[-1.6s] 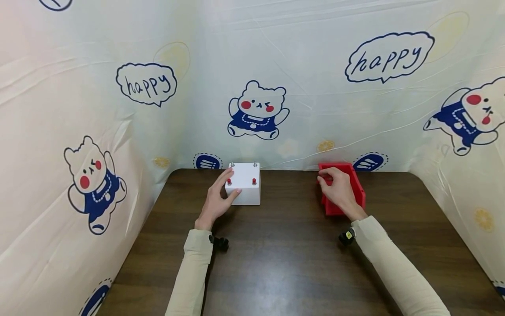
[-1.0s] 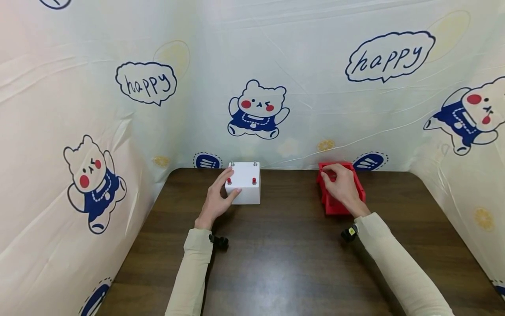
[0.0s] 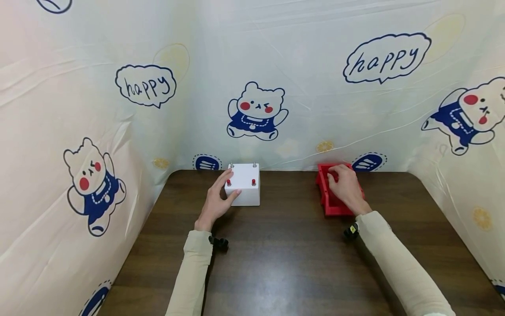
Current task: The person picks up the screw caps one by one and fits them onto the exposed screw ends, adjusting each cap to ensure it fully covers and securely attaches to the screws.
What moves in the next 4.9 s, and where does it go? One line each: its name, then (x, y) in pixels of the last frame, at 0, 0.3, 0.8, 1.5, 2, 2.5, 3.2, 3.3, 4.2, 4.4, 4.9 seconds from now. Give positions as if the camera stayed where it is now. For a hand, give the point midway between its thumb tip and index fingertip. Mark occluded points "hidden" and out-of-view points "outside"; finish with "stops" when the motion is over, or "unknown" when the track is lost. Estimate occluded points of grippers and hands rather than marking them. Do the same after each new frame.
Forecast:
right hand: (322, 172) (324, 173) (327, 176) (328, 181) stops

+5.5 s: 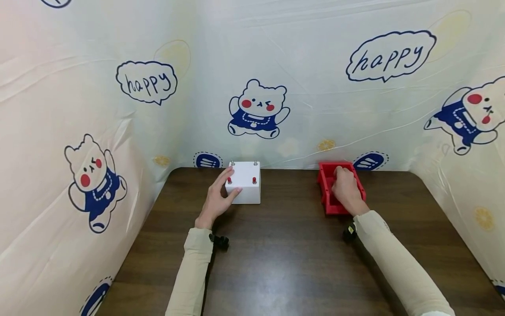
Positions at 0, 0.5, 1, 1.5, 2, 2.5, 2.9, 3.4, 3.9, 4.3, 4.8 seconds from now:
small red screw cap: hidden (335, 171) (333, 167) (330, 163) (327, 162) (324, 159) (319, 158) (315, 157) (311, 157) (307, 156) (303, 155)
right hand: (329, 179) (330, 173) (327, 168) (325, 162) (321, 159) (318, 156) (313, 155) (308, 155) (304, 155) (301, 154) (295, 154)

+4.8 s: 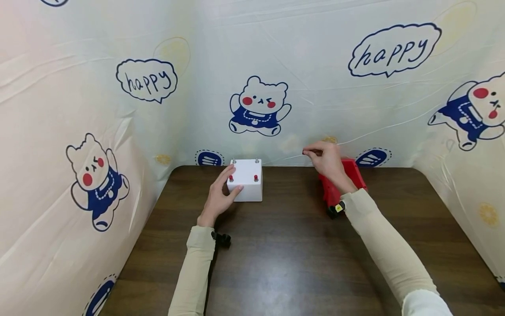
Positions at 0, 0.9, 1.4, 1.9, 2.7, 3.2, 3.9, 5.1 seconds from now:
small red screw cap: (305, 153) (295, 150) (292, 149) (289, 149) (281, 148) (277, 148) (273, 148) (266, 150)
right hand: (297, 151) (288, 148) (284, 147) (281, 147) (273, 147) (269, 147) (265, 146) (257, 148)

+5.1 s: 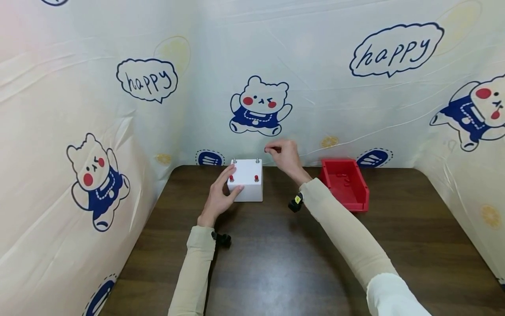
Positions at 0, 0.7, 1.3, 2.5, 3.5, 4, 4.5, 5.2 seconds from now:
small red screw cap: (267, 150) (263, 151) (261, 152) (258, 154) stops
right hand: (258, 148) (255, 149) (253, 150) (250, 153) stops

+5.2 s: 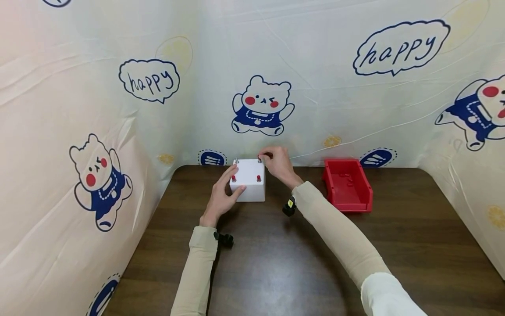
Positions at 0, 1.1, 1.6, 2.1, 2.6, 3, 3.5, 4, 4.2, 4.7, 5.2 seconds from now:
right hand: (252, 156) (252, 157) (252, 157) (253, 157) (252, 158) (252, 159) (252, 158) (257, 158) (259, 158) (265, 158) (275, 160)

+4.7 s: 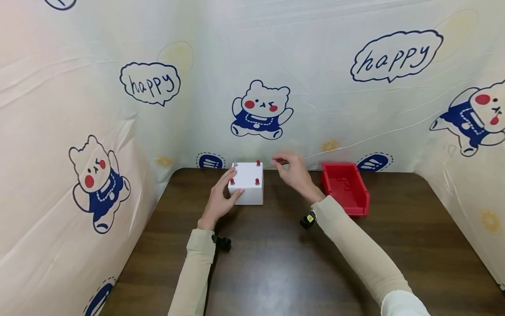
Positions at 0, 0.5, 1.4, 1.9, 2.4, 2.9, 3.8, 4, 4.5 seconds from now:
right hand: (264, 161) (274, 163) (290, 163) (294, 164) (300, 164) (306, 165) (317, 167) (318, 167) (322, 169)

